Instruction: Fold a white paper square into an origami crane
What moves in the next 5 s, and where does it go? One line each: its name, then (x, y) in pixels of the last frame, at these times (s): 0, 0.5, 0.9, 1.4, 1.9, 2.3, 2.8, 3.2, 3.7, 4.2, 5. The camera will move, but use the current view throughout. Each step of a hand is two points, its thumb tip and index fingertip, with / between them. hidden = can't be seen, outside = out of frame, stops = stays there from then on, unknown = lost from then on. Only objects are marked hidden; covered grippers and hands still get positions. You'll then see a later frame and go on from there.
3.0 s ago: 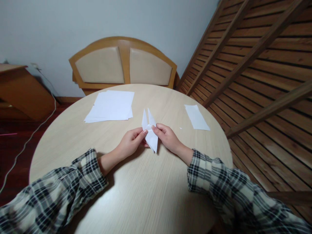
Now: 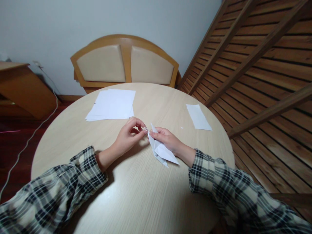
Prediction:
white paper origami crane: (158, 147) (158, 147) (159, 145) (159, 145) (159, 146) (159, 147) (159, 145) (157, 142) (156, 146) (152, 137) (150, 127)
left hand: (147, 131)/(145, 129) (145, 130)/(146, 130) (144, 129)/(146, 130) (144, 129)/(145, 130) (146, 131)/(147, 132) (147, 131)/(146, 132) (149, 132)/(148, 136) (151, 135)/(148, 139) (152, 137)/(148, 142) (147, 129)/(145, 134) (150, 128)/(150, 134)
right hand: (148, 134)/(149, 136) (147, 131)/(150, 136) (148, 129)/(152, 134) (149, 129)/(151, 134) (150, 128)/(153, 134) (151, 127)/(153, 133) (151, 124)/(154, 132) (156, 121)/(151, 127) (156, 122)/(157, 129) (152, 125)/(154, 133) (156, 123)/(155, 131)

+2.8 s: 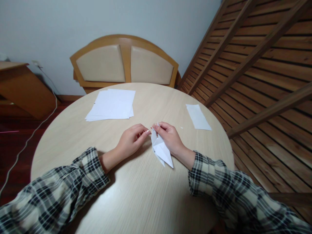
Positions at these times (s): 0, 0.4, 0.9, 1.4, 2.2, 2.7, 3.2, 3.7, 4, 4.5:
white paper origami crane: (159, 146) (158, 142) (157, 147) (153, 138) (151, 127) (149, 131) (150, 131) (152, 132) stops
right hand: (152, 125)/(155, 132) (156, 121)/(152, 128) (156, 122)/(157, 130) (152, 126)/(154, 133) (156, 123)/(156, 132) (155, 124)/(150, 128) (159, 122)/(159, 128) (153, 124)/(155, 133) (156, 123)/(158, 132) (157, 124)/(159, 133)

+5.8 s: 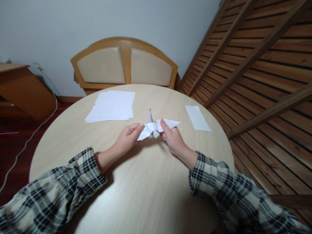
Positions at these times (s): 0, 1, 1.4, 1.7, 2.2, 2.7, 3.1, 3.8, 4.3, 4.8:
left hand: (145, 125)/(144, 135) (146, 127)/(144, 137) (147, 128)/(146, 135) (145, 128)/(146, 133) (146, 127)/(147, 132) (147, 132)/(145, 133) (147, 133)/(146, 135) (145, 128)/(144, 133) (148, 133)/(146, 135) (148, 134)/(147, 136)

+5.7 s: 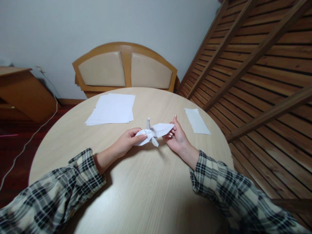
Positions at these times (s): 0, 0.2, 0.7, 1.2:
left hand: (147, 137)/(145, 138) (145, 132)/(144, 135) (148, 133)/(149, 134) (152, 145)/(148, 149)
right hand: (174, 114)/(173, 129) (173, 116)/(167, 128) (158, 127)/(159, 129) (163, 121)/(166, 126)

